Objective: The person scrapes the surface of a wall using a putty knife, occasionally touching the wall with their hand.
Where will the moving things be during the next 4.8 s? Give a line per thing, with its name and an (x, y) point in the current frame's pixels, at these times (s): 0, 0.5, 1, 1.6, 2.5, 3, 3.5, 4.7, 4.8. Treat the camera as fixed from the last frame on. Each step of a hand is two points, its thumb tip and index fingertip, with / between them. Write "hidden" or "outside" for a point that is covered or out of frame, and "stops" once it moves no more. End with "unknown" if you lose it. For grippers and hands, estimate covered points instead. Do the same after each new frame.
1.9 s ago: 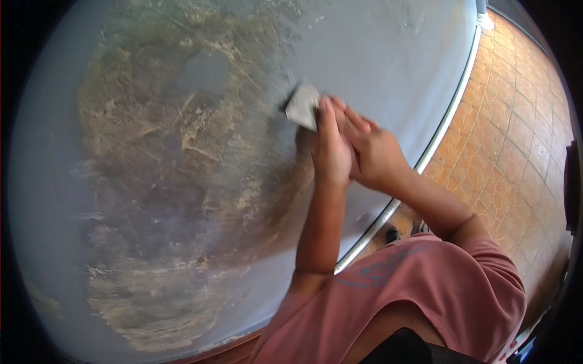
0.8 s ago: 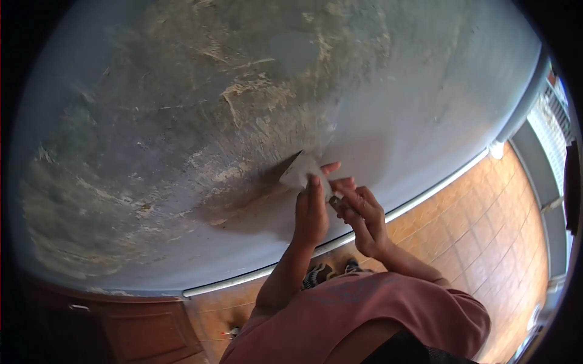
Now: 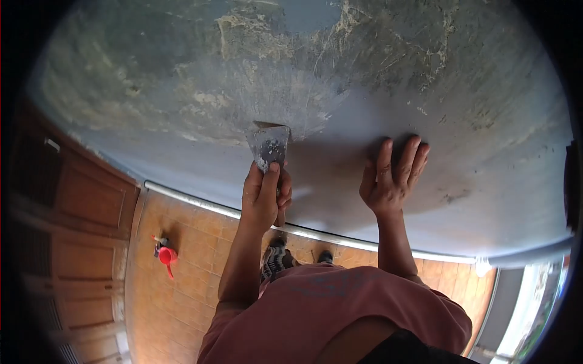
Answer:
metal putty knife with wooden handle: (272, 158) (296, 149) (336, 111) (322, 141) (312, 163) (293, 165) (295, 161) (338, 130) (311, 142)
left hand: (276, 160)/(282, 163) (300, 146)/(305, 161) (344, 112)/(344, 132) (326, 143)/(327, 163) (326, 164)/(345, 180) (282, 158)/(316, 177) (302, 163)/(318, 182) (337, 142)/(343, 166) (317, 148)/(328, 172)
right hand: (375, 159)/(383, 135) (370, 166)/(375, 144) (376, 168)/(369, 149) (376, 169)/(371, 149) (328, 181)/(310, 192) (300, 182)/(286, 190) (306, 182)/(295, 192) (327, 163)/(308, 167) (318, 167)/(300, 166)

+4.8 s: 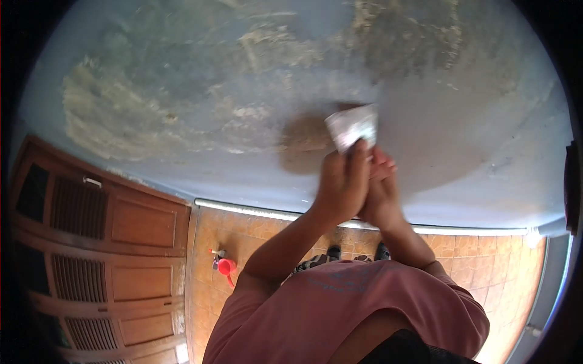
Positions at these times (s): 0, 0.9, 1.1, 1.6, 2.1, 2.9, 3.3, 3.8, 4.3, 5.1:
metal putty knife with wooden handle: (356, 136) (340, 149) (338, 147) (348, 141) (354, 140) (351, 143) (355, 140) (353, 142) (361, 118) (351, 141)
left hand: (363, 141)/(377, 162) (347, 149)/(358, 171) (348, 150)/(357, 170) (358, 142)/(368, 163) (367, 145)/(378, 163) (361, 145)/(372, 166) (364, 141)/(377, 165) (362, 143)/(374, 166) (372, 120)/(383, 144) (363, 142)/(375, 160)
right hand: (367, 158)/(350, 160) (346, 174)/(330, 178) (344, 170)/(330, 173) (353, 173)/(339, 176) (368, 162)/(352, 166) (361, 167)/(344, 170) (361, 161)/(347, 176) (368, 159)/(352, 175) (370, 148)/(354, 158) (361, 163)/(344, 179)

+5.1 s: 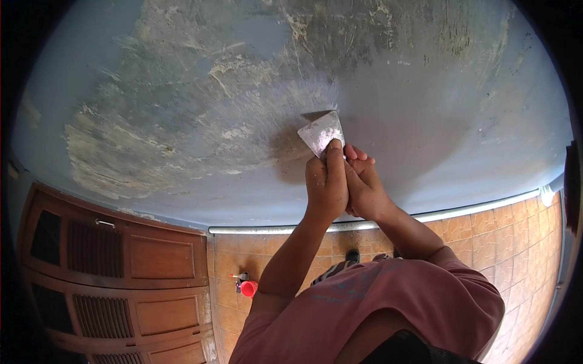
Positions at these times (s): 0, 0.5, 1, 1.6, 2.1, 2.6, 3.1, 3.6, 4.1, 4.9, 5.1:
metal putty knife with wooden handle: (327, 139) (333, 136) (333, 134) (331, 139) (315, 145) (315, 158) (320, 143) (320, 151) (343, 111) (356, 130) (338, 146)
left hand: (336, 137)/(353, 152) (341, 136)/(357, 154) (343, 133)/(357, 152) (340, 139)/(357, 157) (316, 141)/(340, 154) (319, 158)/(330, 163) (328, 142)/(336, 152) (325, 152)/(333, 161) (351, 113)/(362, 125) (365, 137)/(381, 126) (342, 158)/(355, 137)
right hand: (342, 157)/(330, 175) (348, 157)/(338, 172) (348, 147)/(335, 159) (345, 159)/(332, 165) (362, 176)/(357, 171) (404, 140)/(410, 106) (398, 143)/(404, 108) (403, 144)/(404, 114) unknown

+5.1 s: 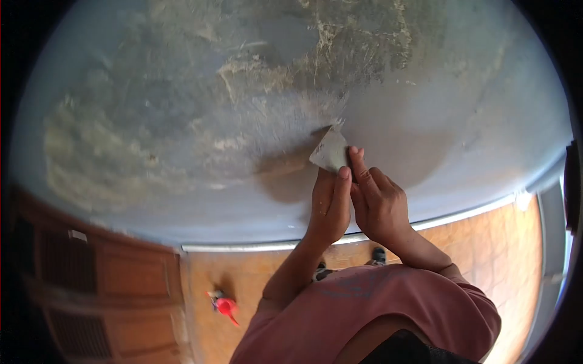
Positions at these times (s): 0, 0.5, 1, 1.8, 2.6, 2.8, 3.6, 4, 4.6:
metal putty knife with wooden handle: (338, 159) (341, 152) (329, 154) (361, 128) (322, 144) (323, 146) (326, 143) (326, 147) (331, 131)
left hand: (345, 171)/(354, 151) (327, 160)/(368, 154) (316, 160)/(351, 173) (345, 143)/(371, 145) (322, 144)/(344, 153) (326, 141)/(349, 152) (338, 151)/(349, 161) (337, 156)/(347, 167) (346, 139)/(353, 150)
right hand: (356, 188)/(353, 150) (342, 180)/(354, 151) (339, 176)/(352, 145) (352, 161)/(368, 135) (326, 155)/(315, 167) (326, 154)/(316, 173) (336, 170)/(320, 186) (334, 175)/(320, 195) (342, 159)/(330, 185)

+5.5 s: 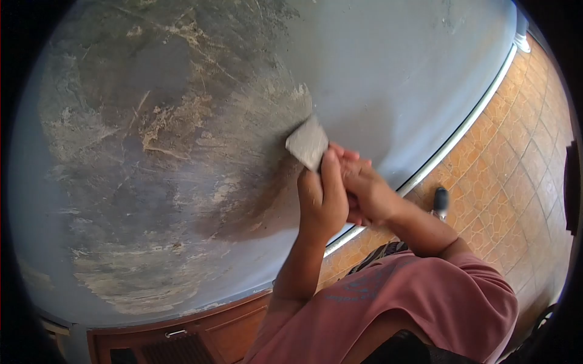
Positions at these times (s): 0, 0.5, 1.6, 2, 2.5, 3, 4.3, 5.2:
metal putty knife with wooden handle: (315, 150) (318, 160) (313, 134) (318, 146) (317, 148) (315, 127) (319, 152) (319, 110)
left hand: (329, 151)/(344, 157) (330, 158)/(345, 158) (329, 134)/(343, 137) (335, 147)/(347, 150) (330, 146)/(344, 150) (330, 125)/(348, 135) (331, 148)/(347, 153) (338, 108)/(352, 118)
right hand: (335, 165)/(319, 179) (334, 172)/(320, 189) (330, 150)/(318, 171) (338, 158)/(327, 180) (336, 158)/(331, 182) (338, 140)/(331, 168) (338, 157)/(331, 182) (342, 129)/(337, 160)

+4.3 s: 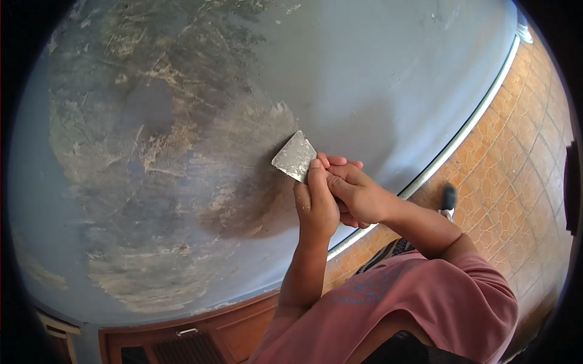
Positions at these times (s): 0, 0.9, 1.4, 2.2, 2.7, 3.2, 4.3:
metal putty knife with wooden handle: (304, 162) (298, 125) (317, 171) (315, 177) (312, 187) (316, 164) (309, 180)
left hand: (315, 158)/(333, 161) (314, 123)/(331, 129) (322, 174)/(338, 158) (324, 179)/(342, 182) (332, 193)/(342, 185) (327, 179)/(342, 181) (326, 186)/(345, 198)
right hand: (323, 167)/(317, 190) (321, 142)/(320, 171) (339, 202)/(336, 165) (335, 212)/(325, 177) (326, 215)/(319, 182) (319, 198)/(316, 167) (326, 210)/(318, 181)

